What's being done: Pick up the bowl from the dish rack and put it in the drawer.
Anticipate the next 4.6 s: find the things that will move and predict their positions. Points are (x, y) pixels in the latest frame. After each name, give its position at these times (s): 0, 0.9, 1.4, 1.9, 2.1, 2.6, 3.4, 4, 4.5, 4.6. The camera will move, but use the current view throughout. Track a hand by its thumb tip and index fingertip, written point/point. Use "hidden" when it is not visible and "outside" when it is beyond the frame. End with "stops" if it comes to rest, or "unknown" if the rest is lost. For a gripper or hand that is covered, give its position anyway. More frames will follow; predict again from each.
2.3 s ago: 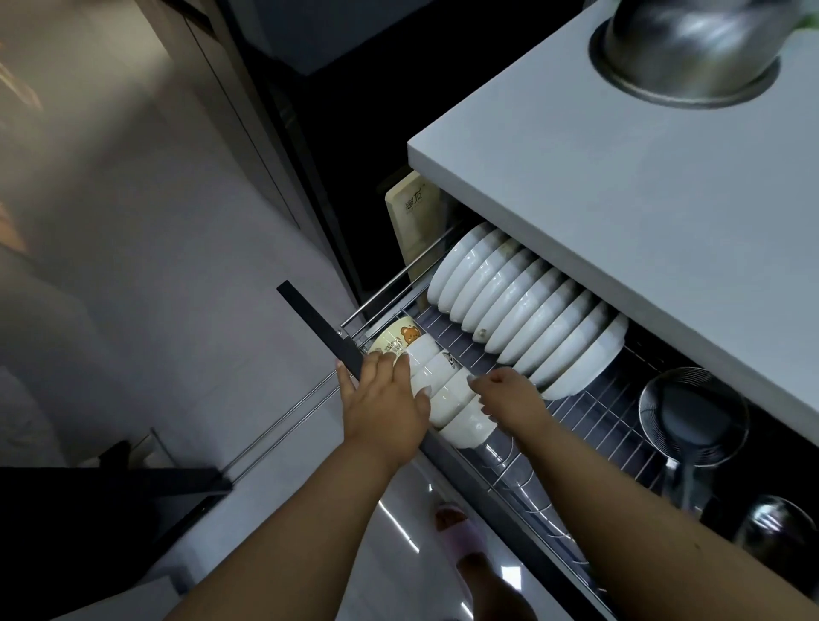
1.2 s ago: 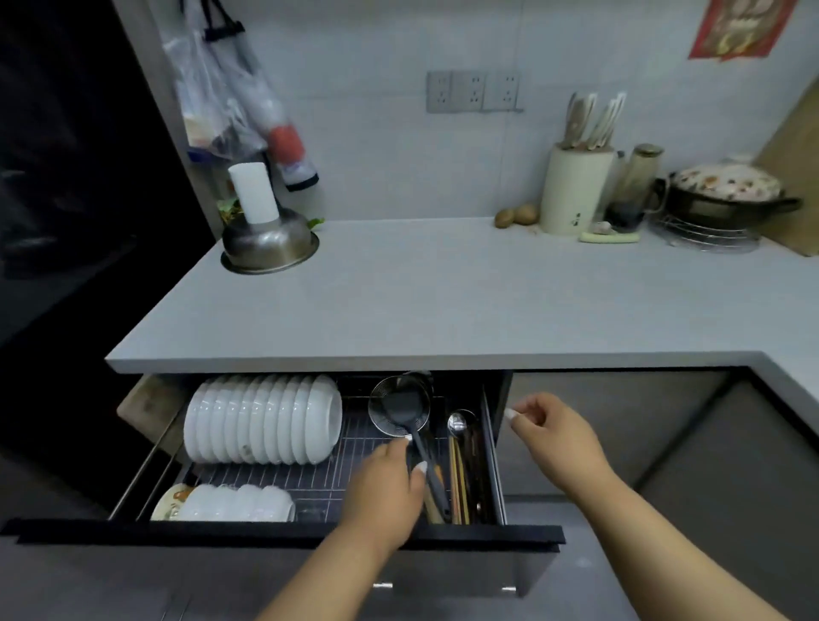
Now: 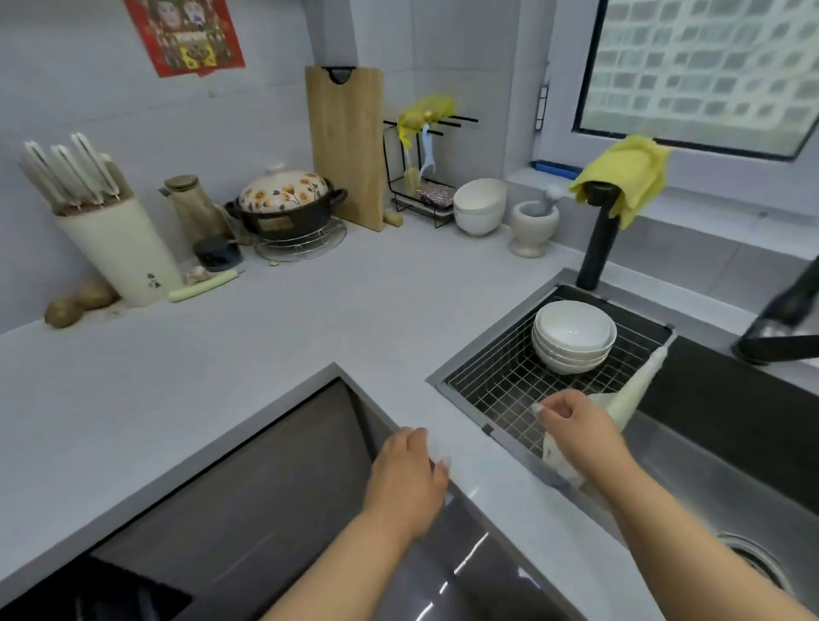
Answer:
small white bowl with cartoon print: (573, 325) (576, 323) (578, 324) (573, 319) (579, 308) (440, 365) outside outside outside outside
left hand: (444, 448)/(422, 418) (499, 406)/(455, 371) (499, 406)/(456, 371) (498, 408)/(455, 374) (497, 407)/(454, 376) (392, 363)/(419, 372) outside unknown
right hand: (534, 402)/(540, 411) (571, 358)/(580, 358) (566, 343)/(590, 353) (578, 317)/(594, 326) (578, 313)/(593, 320) (453, 420)/(471, 408) outside outside outside outside

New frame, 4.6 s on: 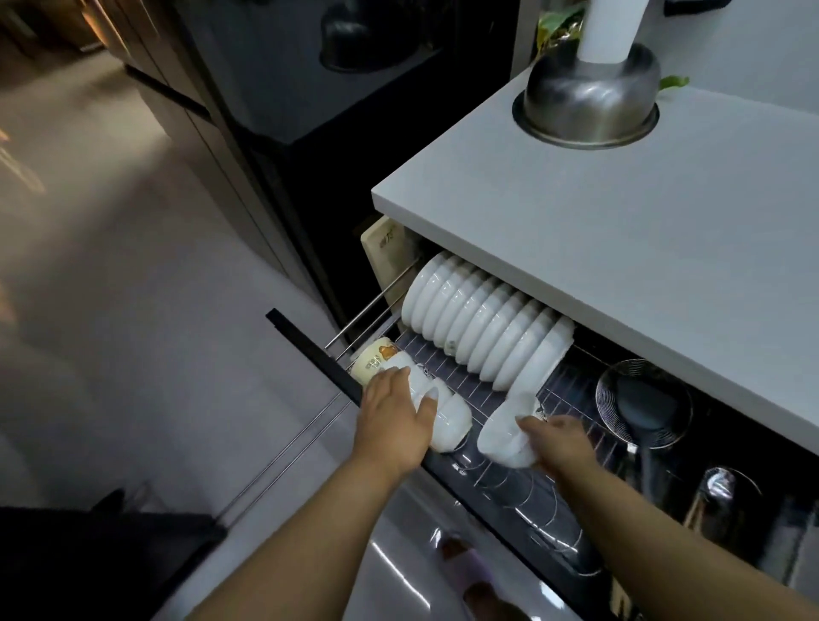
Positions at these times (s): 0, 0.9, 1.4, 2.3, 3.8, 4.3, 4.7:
small white bowl with cartoon print: (508, 433) (467, 454) (467, 444) (472, 429) stops
left hand: (428, 384)/(401, 359) (429, 387)/(404, 367) (431, 387)/(407, 365) (605, 574)/(598, 520) unknown
right hand: (513, 418)/(532, 430) (452, 422)/(491, 429) (476, 405)/(488, 423) (751, 541)/(745, 545) unknown

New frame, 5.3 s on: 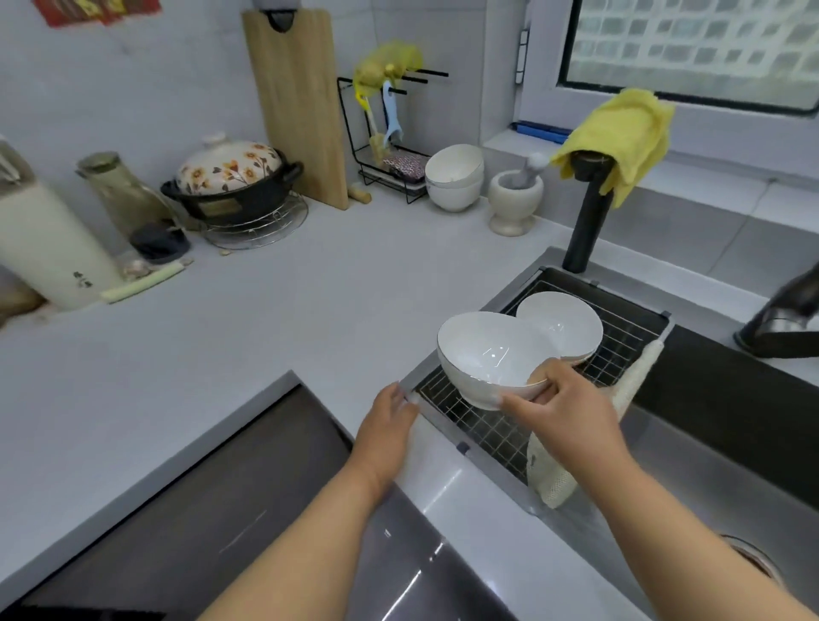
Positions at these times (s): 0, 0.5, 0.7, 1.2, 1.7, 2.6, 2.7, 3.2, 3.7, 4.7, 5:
white ceramic bowl: (494, 357) (251, 492) outside outside outside outside outside outside outside outside outside
left hand: (416, 393)/(414, 382) (228, 486)/(260, 480) (88, 620)/(124, 601) outside unknown
right hand: (493, 393)/(533, 397) (265, 543)/(318, 524) (154, 610)/(160, 573) outside outside outside outside outside outside outside outside

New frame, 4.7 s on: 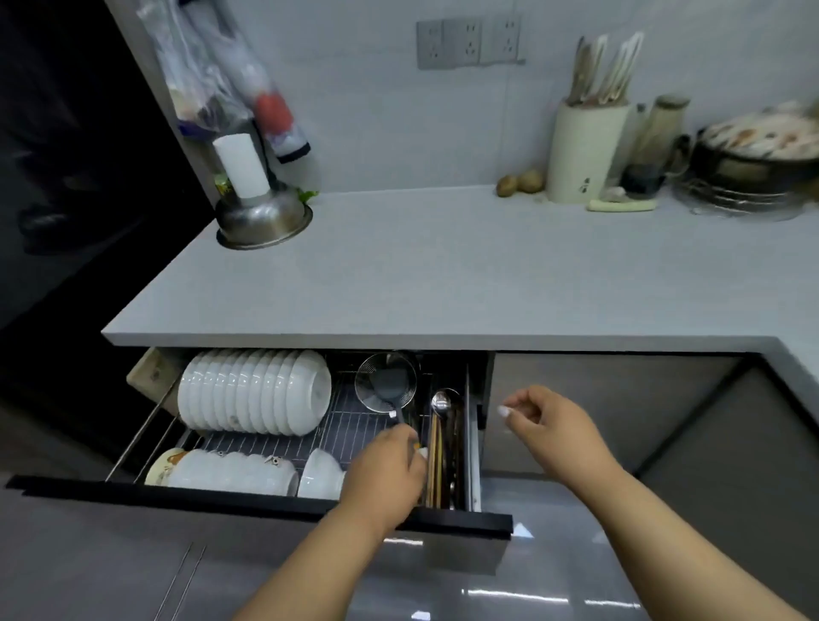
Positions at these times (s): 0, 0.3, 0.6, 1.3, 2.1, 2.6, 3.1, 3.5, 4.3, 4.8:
white ceramic bowl: outside outside outside outside outside outside (647, 386) (452, 423) (366, 446) (351, 469)
left hand: (422, 442)/(420, 428) (604, 415)/(590, 401) (786, 418)/(763, 397) outside outside outside (581, 392)/(593, 392) (409, 413)/(441, 426) (273, 457)/(252, 448) (302, 466)/(275, 445)
right hand: (501, 407)/(504, 411) (704, 397)/(707, 406) outside outside outside outside (679, 394)/(684, 371) (496, 410)/(474, 418) (371, 434)/(395, 440) (337, 462)/(378, 452)

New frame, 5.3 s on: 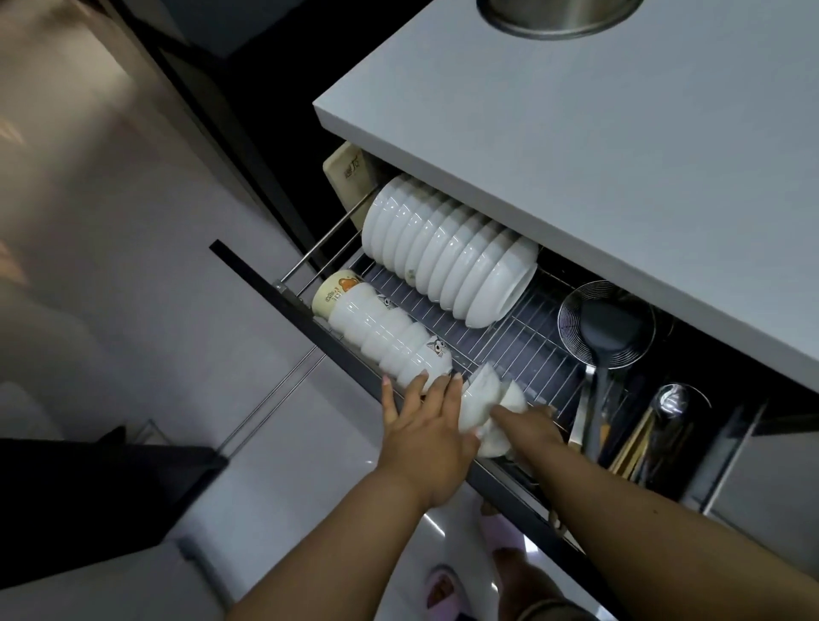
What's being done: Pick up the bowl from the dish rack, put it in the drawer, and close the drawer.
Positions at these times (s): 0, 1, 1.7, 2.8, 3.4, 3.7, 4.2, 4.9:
left hand: (479, 424)/(456, 367) (543, 483)/(537, 424) outside unknown
right hand: (482, 406)/(522, 415) (649, 482)/(647, 496) outside unknown

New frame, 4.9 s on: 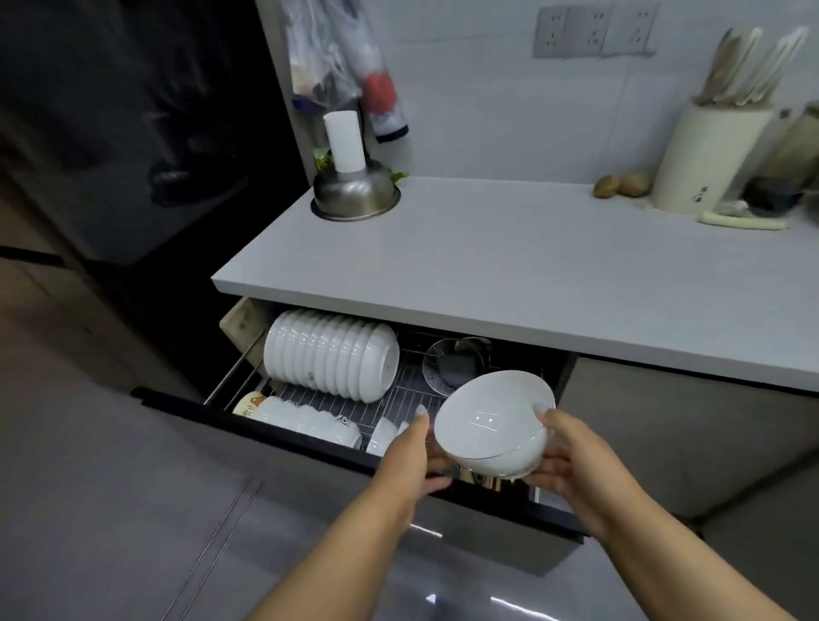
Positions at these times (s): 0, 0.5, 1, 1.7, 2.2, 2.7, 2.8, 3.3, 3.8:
white ceramic bowl: (494, 423) (454, 426) (433, 438) (421, 452) (404, 432) (403, 385) (403, 385) (403, 385) hidden
dark drawer with wire rack: (377, 420) (377, 420) (377, 420) (377, 420) (376, 419) (389, 398) (390, 390) (397, 381) (401, 363)
left hand: (424, 407)/(451, 428) (340, 414)/(347, 441) (356, 407)/(348, 405) (357, 410)/(352, 407) (360, 408)/(357, 396) (371, 380)/(372, 368) (375, 374)/(374, 365) (400, 351)/(399, 293) (409, 300)/(410, 279)
right hand: (534, 415)/(524, 419) (451, 408)/(479, 418) (421, 430)/(457, 421) (412, 448)/(441, 446) (410, 420)/(434, 422) (420, 386)/(435, 394) (422, 378)/(436, 382) (421, 335)/(444, 309) (420, 334)/(442, 306)

